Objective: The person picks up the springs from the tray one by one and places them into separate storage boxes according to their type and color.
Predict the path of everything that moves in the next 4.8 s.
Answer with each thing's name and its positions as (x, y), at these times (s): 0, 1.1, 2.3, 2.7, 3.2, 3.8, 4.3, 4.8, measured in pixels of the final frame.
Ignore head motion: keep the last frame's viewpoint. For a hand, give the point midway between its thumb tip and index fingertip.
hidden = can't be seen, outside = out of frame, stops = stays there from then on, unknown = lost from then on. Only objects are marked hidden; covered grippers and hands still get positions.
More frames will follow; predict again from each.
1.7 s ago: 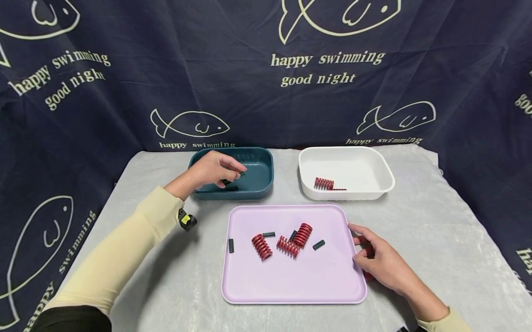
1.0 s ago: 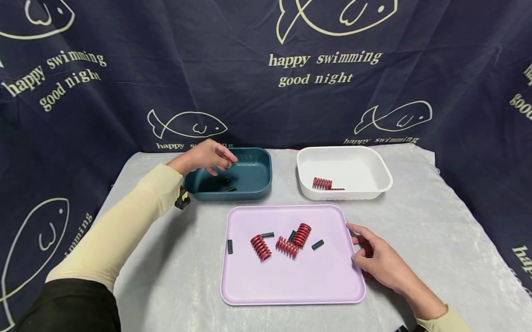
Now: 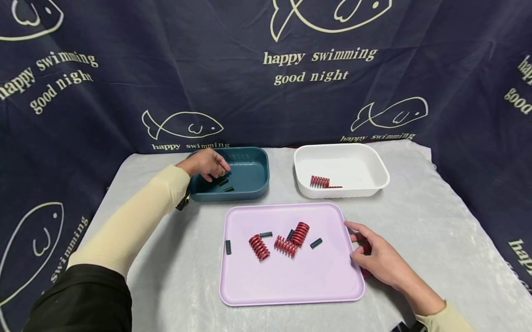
left hand: (230, 172) (230, 164) (226, 203) (223, 228) (228, 242) stops
right hand: (355, 241) (354, 240) (352, 240) (353, 239) (352, 239) (353, 239) (351, 227) (332, 227)

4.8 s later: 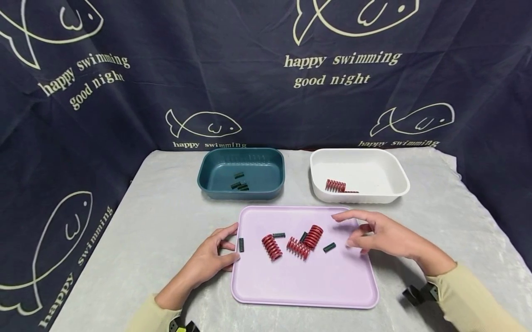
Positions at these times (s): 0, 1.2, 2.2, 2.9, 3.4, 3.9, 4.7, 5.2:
large red spring: (313, 237) (317, 242) (335, 206) (346, 172) (349, 170) (349, 180) stops
small dark green spring: (329, 247) (332, 250) (358, 298) stops
right hand: (348, 231) (323, 244) (343, 208) (355, 173) (358, 169) (358, 179) (360, 176) (355, 169)

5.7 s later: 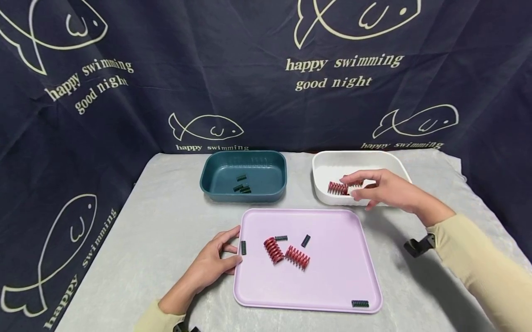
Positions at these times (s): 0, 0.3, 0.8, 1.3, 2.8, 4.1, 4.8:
right hand: (353, 191) (355, 204) (364, 221) (369, 234) (370, 250) stops

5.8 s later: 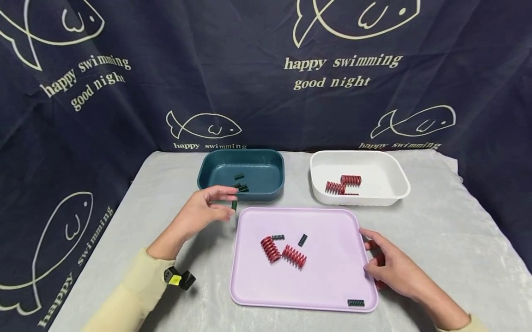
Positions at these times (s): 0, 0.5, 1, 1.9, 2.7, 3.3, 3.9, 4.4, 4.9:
small dark green spring: (234, 205) (233, 182) (230, 182) (230, 180) (232, 180) stops
left hand: (239, 203) (240, 179) (238, 174) (237, 177) (257, 169) (285, 217) (287, 233) (289, 238) (288, 232)

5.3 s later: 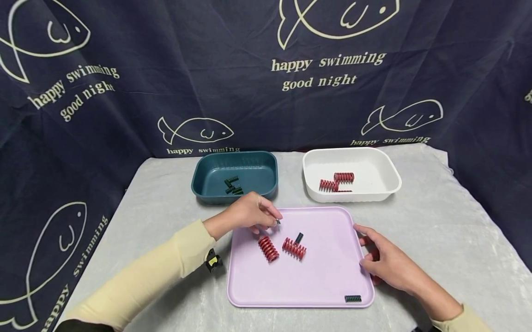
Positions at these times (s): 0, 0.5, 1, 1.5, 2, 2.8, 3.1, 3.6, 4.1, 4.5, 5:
small dark green spring: (276, 221) (263, 202) (248, 182) (235, 178) (237, 180) (239, 183) stops
left hand: (282, 223) (273, 199) (258, 180) (245, 174) (247, 174) (246, 178) (247, 174) (256, 170) (276, 186) (295, 211) (310, 231)

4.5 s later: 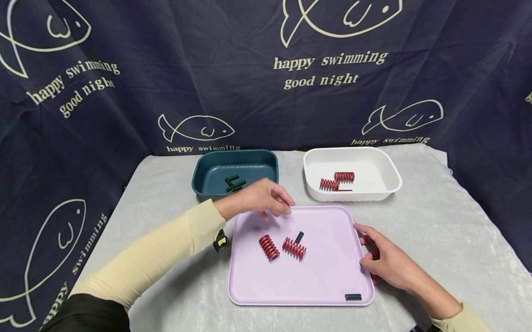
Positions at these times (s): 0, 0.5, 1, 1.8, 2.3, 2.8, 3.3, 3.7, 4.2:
small dark green spring: (299, 237) (299, 237) (297, 239) (289, 225) (277, 203) (256, 180) (245, 173) (237, 177) (238, 180)
left hand: (296, 210) (311, 229) (312, 237) (303, 219) (291, 199) (268, 174) (256, 169) (248, 173) (247, 177)

